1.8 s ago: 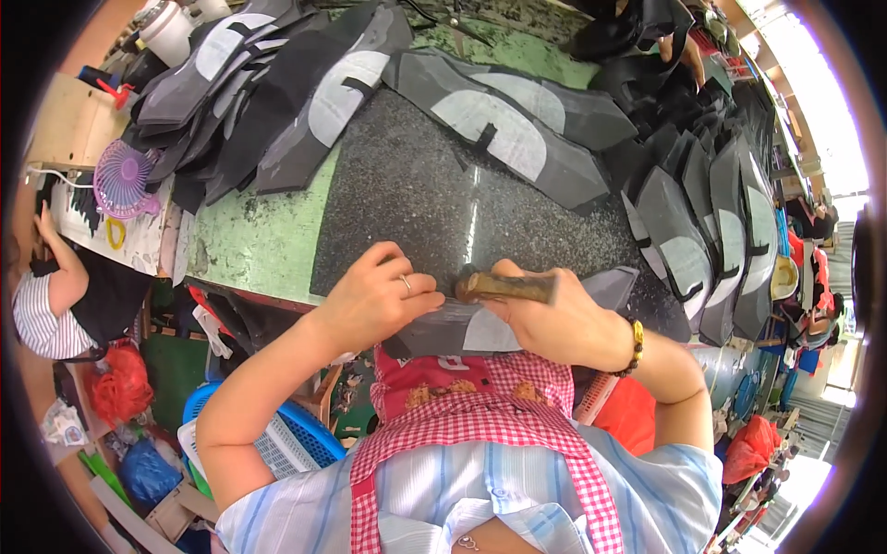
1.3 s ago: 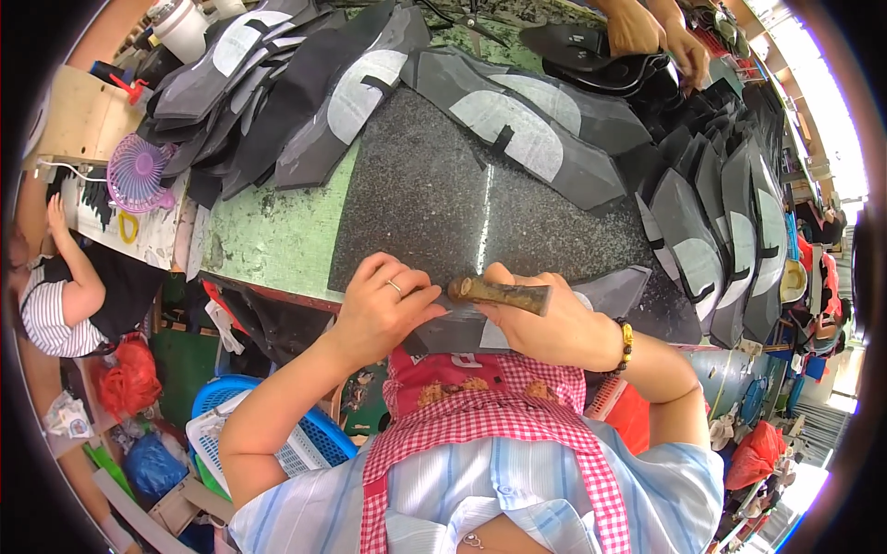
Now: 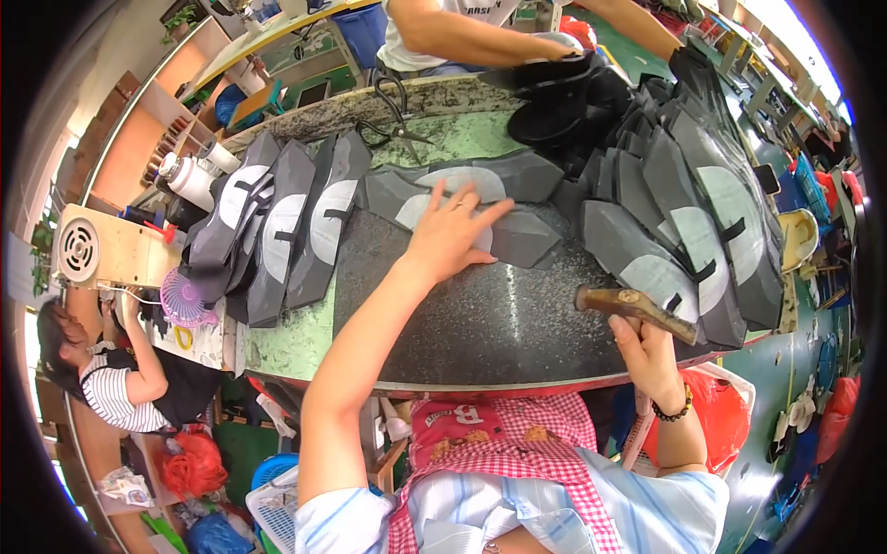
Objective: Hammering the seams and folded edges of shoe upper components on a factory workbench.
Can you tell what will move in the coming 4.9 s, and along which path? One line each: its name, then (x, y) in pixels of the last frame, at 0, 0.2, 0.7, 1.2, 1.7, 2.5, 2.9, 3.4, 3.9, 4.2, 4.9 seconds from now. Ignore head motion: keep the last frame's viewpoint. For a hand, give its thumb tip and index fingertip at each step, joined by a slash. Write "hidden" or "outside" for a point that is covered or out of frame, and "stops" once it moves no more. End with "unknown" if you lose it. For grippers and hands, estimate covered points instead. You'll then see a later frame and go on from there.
wooden-handled hammer: (631, 309) (667, 322) (575, 363) (571, 332) (545, 354) (605, 297) (558, 343) (519, 362) (543, 336) (521, 350) (489, 349)
grey shoe upper with white patch: (450, 224) (449, 310) (471, 380) (484, 379) (484, 385) (523, 360) (512, 365) (492, 384) (527, 359) (524, 364) (519, 364)
left hand: (481, 253)/(497, 204) (526, 334)/(546, 284) (522, 336)/(522, 320) (501, 355)/(513, 337) (487, 366)/(501, 346) (504, 358)/(516, 334) (497, 361)/(504, 340) (463, 371)/(472, 360) (492, 348)/(495, 337) (467, 366)/(476, 356) (445, 370)/(447, 355)
right hand: (615, 326)/(613, 308) (641, 337)/(638, 316) (568, 369)/(561, 357) (562, 344)/(552, 334) (543, 352)/(541, 331) (585, 317)/(581, 305) (552, 347)/(542, 329) (525, 358)/(504, 346) (534, 343)/(523, 328) (516, 353)/(508, 339) (481, 365)/(475, 352)

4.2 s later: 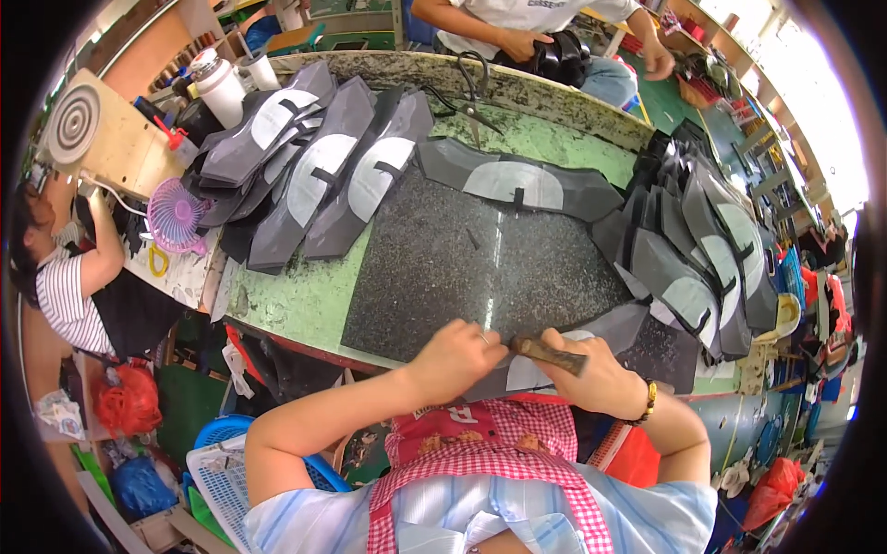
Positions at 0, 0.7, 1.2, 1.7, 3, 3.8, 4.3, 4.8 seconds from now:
wooden-handled hammer: (547, 355) (519, 348) (500, 342) (666, 314) (598, 377) (606, 355) (593, 364) (585, 351)
grey shoe upper with white patch: (534, 368) (531, 366) (546, 352) (541, 323) (304, 153) stops
grey shoe upper with white patch: (516, 184) (516, 184) (516, 184) (516, 184) (498, 373) (515, 385) (486, 383) (503, 377)
left hand: (482, 362)/(492, 353) (459, 361)/(465, 347) (453, 371)/(454, 355) (463, 272)/(482, 255) (542, 346)/(538, 330) (547, 354)/(556, 342) (532, 370)/(550, 347) (512, 373)/(524, 360)
right hand: (542, 357)/(537, 341) (509, 363)/(505, 349) (488, 354)/(485, 341) (642, 317)/(640, 292) (588, 386)/(588, 372) (597, 359)/(603, 345) (590, 365)/(588, 346) (578, 368)/(571, 344)

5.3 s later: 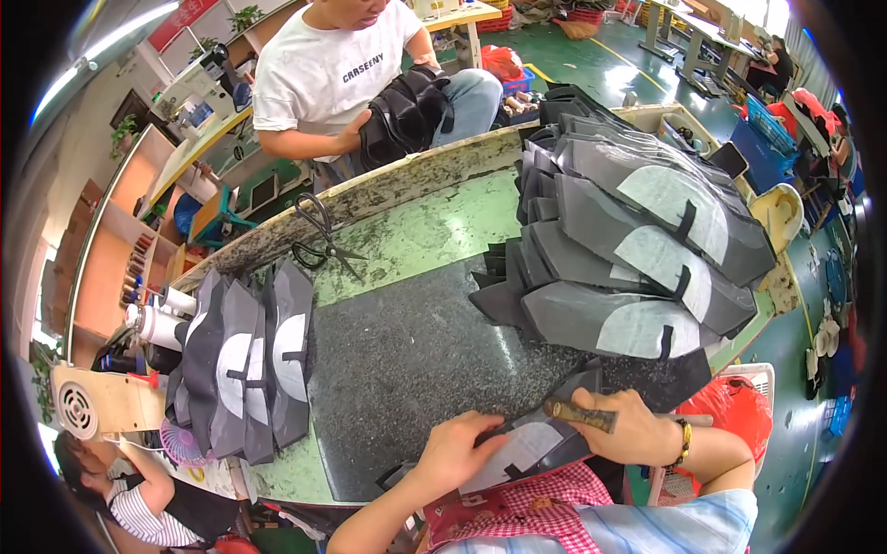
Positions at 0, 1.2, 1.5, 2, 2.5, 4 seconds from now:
wooden-handled hammer: (579, 414) (562, 403) (552, 401) (510, 426) (500, 445) (450, 450)
grey shoe upper with white patch: (513, 452) (516, 449) (508, 450) (498, 467) (495, 463) (475, 472)
left hand: (507, 437)/(503, 421) (501, 452)/(504, 428) (486, 450)/(486, 441) (460, 468)/(467, 453) (465, 459)/(472, 449) (421, 479)/(410, 468)
right hand: (577, 428)/(577, 406) (554, 422)/(533, 407) (542, 426)/(520, 413) (508, 442)/(487, 430) (503, 455)/(484, 452) (447, 469)/(441, 457)

